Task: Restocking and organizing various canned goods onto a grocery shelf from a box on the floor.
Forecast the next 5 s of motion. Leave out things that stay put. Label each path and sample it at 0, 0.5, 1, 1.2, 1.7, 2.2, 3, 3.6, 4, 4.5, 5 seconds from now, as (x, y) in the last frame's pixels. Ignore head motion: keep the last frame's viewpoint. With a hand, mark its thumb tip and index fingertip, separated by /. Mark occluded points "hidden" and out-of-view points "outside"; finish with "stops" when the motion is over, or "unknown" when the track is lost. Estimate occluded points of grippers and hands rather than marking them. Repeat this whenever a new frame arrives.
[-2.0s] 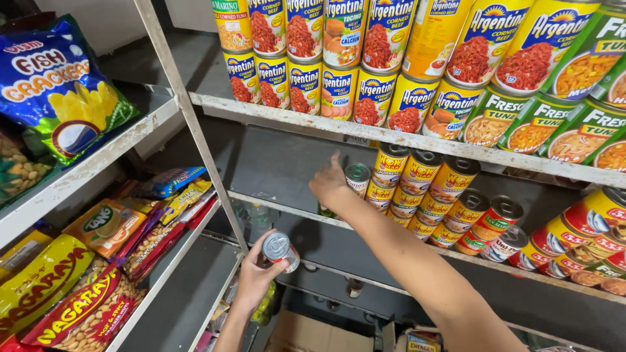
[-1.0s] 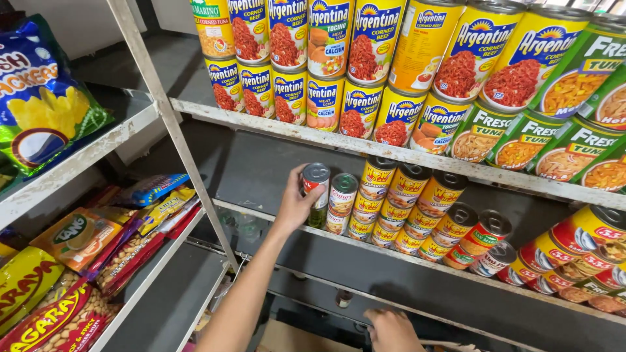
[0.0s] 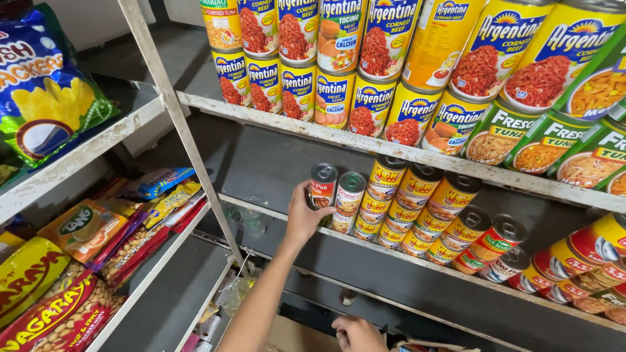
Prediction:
left hand: (334, 208)/(312, 181) (332, 208)/(312, 182) (322, 214)/(295, 189) (292, 249)/(276, 231) outside outside outside outside outside outside outside
right hand: (343, 336)/(336, 326) outside/(332, 346) outside outside outside outside outside outside outside outside outside

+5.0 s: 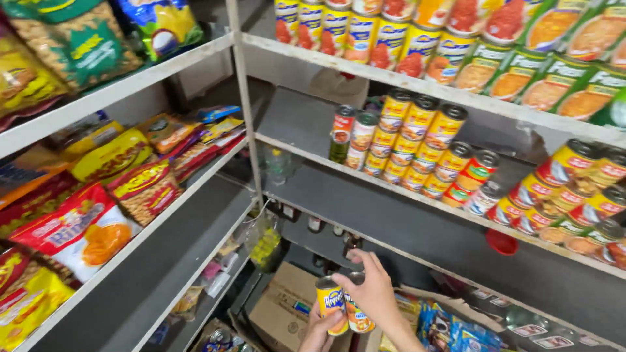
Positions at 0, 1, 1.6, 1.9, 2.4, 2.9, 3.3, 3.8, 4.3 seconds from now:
yellow Argentina meat loaf can: (332, 304) (386, 269) (335, 223) (315, 172) (320, 136) (321, 141) (321, 147) stops
yellow Argentina tocino can: (358, 307) (417, 272) (366, 230) (355, 223) (357, 234) (351, 230) (342, 224) (325, 199) (320, 128)
left hand: (341, 315)/(338, 291) (384, 260)/(389, 252) (346, 225)/(338, 206) (324, 180)/(318, 160) (325, 147)/(321, 123) (323, 149)/(322, 127) (315, 151)/(306, 125) (321, 211)/(325, 186) (318, 140)/(316, 117)
right hand: (335, 283)/(348, 256) (420, 273)/(417, 256) (362, 231)/(369, 215) (349, 223)/(356, 212) (352, 231)/(363, 223) (346, 226)/(358, 218) (336, 222)/(347, 213) (322, 206)/(333, 194) (313, 165)/(326, 143)

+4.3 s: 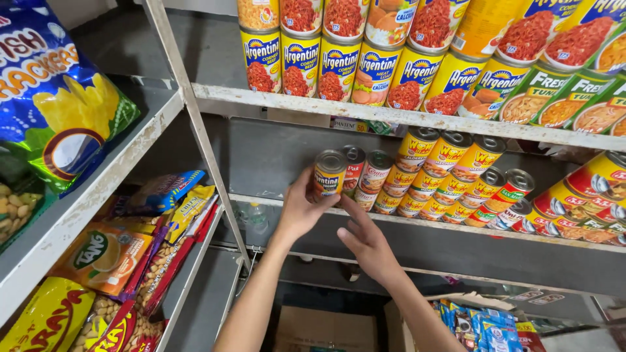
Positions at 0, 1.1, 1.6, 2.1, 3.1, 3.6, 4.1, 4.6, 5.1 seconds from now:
yellow Argentina tocino can: (329, 176) (325, 158) (325, 159) (320, 160) stops
left hand: (339, 198)/(324, 166) (336, 182)/(318, 153) (336, 192)/(312, 158) (328, 296)/(302, 276) outside outside outside outside outside
right hand: (341, 232)/(347, 197) (353, 275)/(349, 257) (357, 285)/(353, 268) (350, 314)/(344, 298) outside outside outside outside outside

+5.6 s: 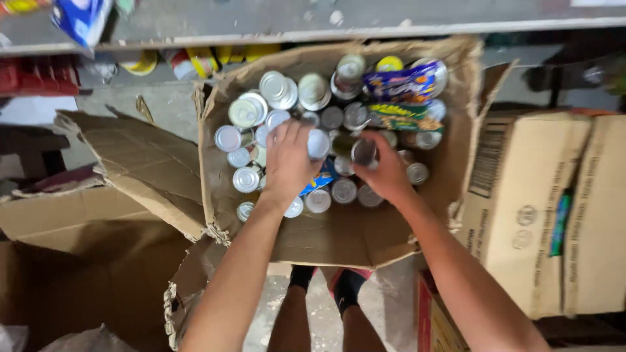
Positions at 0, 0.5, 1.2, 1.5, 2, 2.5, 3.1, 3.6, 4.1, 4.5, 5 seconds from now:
gold Uni-Pak can: (315, 145) (512, 319) outside hidden hidden hidden hidden hidden hidden hidden hidden
gold Uni-Pak can: (356, 150) (522, 293) outside outside hidden hidden hidden hidden hidden hidden hidden
left hand: (320, 161)/(315, 127) (459, 252)/(467, 220) outside unknown
right hand: (351, 168)/(363, 135) outside/(573, 272) outside unknown

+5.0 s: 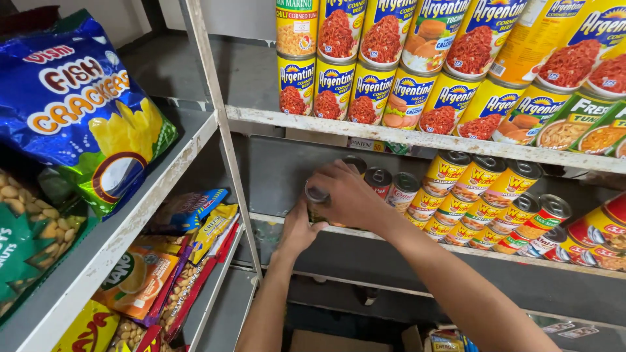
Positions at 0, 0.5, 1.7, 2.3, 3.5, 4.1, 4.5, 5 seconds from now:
gold Uni-Pak can: (318, 198) (315, 177) (318, 185) stops
left hand: (327, 225)/(307, 188) (320, 207)/(301, 189) (318, 210)/(307, 192) (325, 305)/(306, 289) outside outside outside outside
right hand: (312, 206)/(312, 189) (318, 193)/(310, 165) (381, 206)/(378, 188) (415, 313)/(412, 301) outside outside outside outside

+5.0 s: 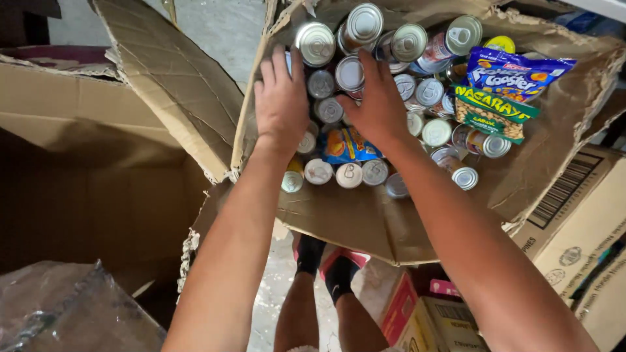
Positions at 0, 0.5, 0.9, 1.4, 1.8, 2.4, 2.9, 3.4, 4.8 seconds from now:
gold Uni-Pak can: (289, 65) (304, 105) (445, 287) hidden hidden hidden hidden hidden hidden
gold Uni-Pak can: (350, 74) (392, 125) (556, 303) hidden hidden hidden hidden hidden hidden
left hand: (295, 92)/(291, 46) (304, 123)/(294, 88) (437, 295)/(428, 235) unknown
right hand: (340, 100)/(361, 53) (376, 144)/(404, 104) outside/(595, 237) unknown

